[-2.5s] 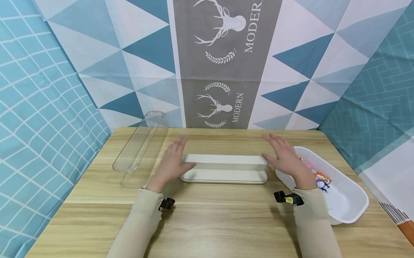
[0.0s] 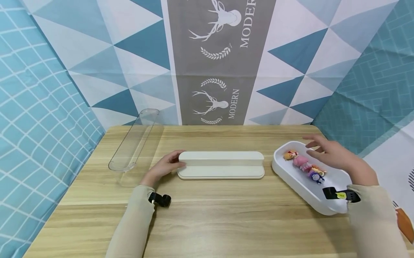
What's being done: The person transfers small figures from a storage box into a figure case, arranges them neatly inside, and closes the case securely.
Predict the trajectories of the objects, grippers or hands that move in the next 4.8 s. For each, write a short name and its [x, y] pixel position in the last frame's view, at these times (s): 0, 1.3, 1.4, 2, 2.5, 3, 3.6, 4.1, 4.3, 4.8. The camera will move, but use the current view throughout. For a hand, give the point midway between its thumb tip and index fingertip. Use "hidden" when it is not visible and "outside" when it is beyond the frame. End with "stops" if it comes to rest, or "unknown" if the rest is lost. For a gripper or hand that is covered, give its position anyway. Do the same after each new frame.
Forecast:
right hand: [303, 145] [304, 148] [303, 150] [293, 157] [293, 157] [290, 157] stops

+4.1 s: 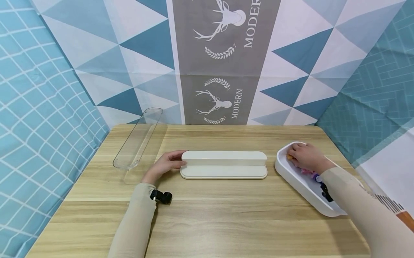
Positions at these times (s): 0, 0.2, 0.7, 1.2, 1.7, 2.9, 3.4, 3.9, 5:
small orange-haired figure: [290, 157] [291, 157] [292, 155] [294, 153] [293, 155] [295, 145] [291, 138] [285, 136] [263, 141]
right hand: [289, 160] [289, 159] [291, 160] [289, 156] [289, 154] [293, 142] [289, 136] [284, 133] [261, 139]

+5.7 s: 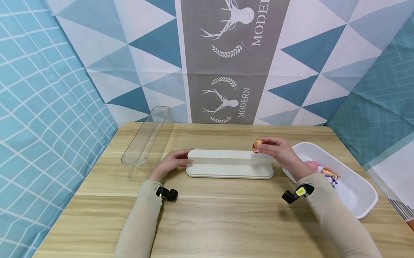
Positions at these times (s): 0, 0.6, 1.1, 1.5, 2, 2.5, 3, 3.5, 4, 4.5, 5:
small orange-haired figure: [257, 146] [244, 152] [232, 159] [220, 165] [211, 168] [205, 168] stops
right hand: [256, 144] [243, 150] [229, 158] [217, 164] [206, 168] [200, 167] [198, 166] [200, 165] stops

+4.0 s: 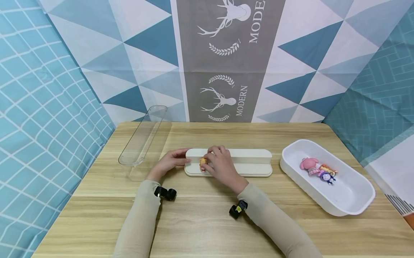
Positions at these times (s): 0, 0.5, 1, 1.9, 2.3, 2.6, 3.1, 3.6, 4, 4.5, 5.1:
right hand: [198, 164] [199, 163] [199, 162] [221, 157] [233, 156] [245, 157] [262, 155] [272, 152] [282, 150] [294, 155] [302, 162]

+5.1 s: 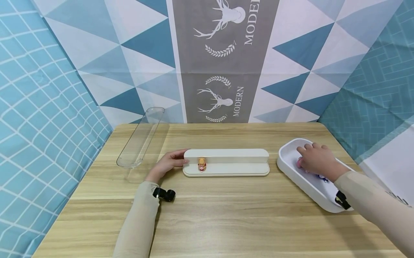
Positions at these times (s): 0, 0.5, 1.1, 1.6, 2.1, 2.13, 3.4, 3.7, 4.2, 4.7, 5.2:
pink hooded figure: [300, 163] [300, 163] [302, 164] [302, 164] hidden hidden [308, 164] [308, 164] [306, 161] [303, 156] [300, 148]
right hand: [298, 161] [297, 163] [299, 165] [298, 165] [300, 165] [300, 165] [298, 160] [300, 160] [302, 157] [303, 150] [303, 144]

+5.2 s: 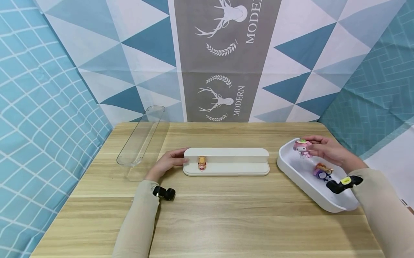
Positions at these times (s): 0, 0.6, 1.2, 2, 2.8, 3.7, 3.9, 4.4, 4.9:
pink hooded figure: [302, 148] [291, 142] [271, 144] [246, 150] [227, 155] [220, 159] [219, 161] stops
right hand: [304, 144] [293, 138] [271, 140] [244, 147] [225, 151] [218, 157] [218, 159] [215, 163] [215, 165]

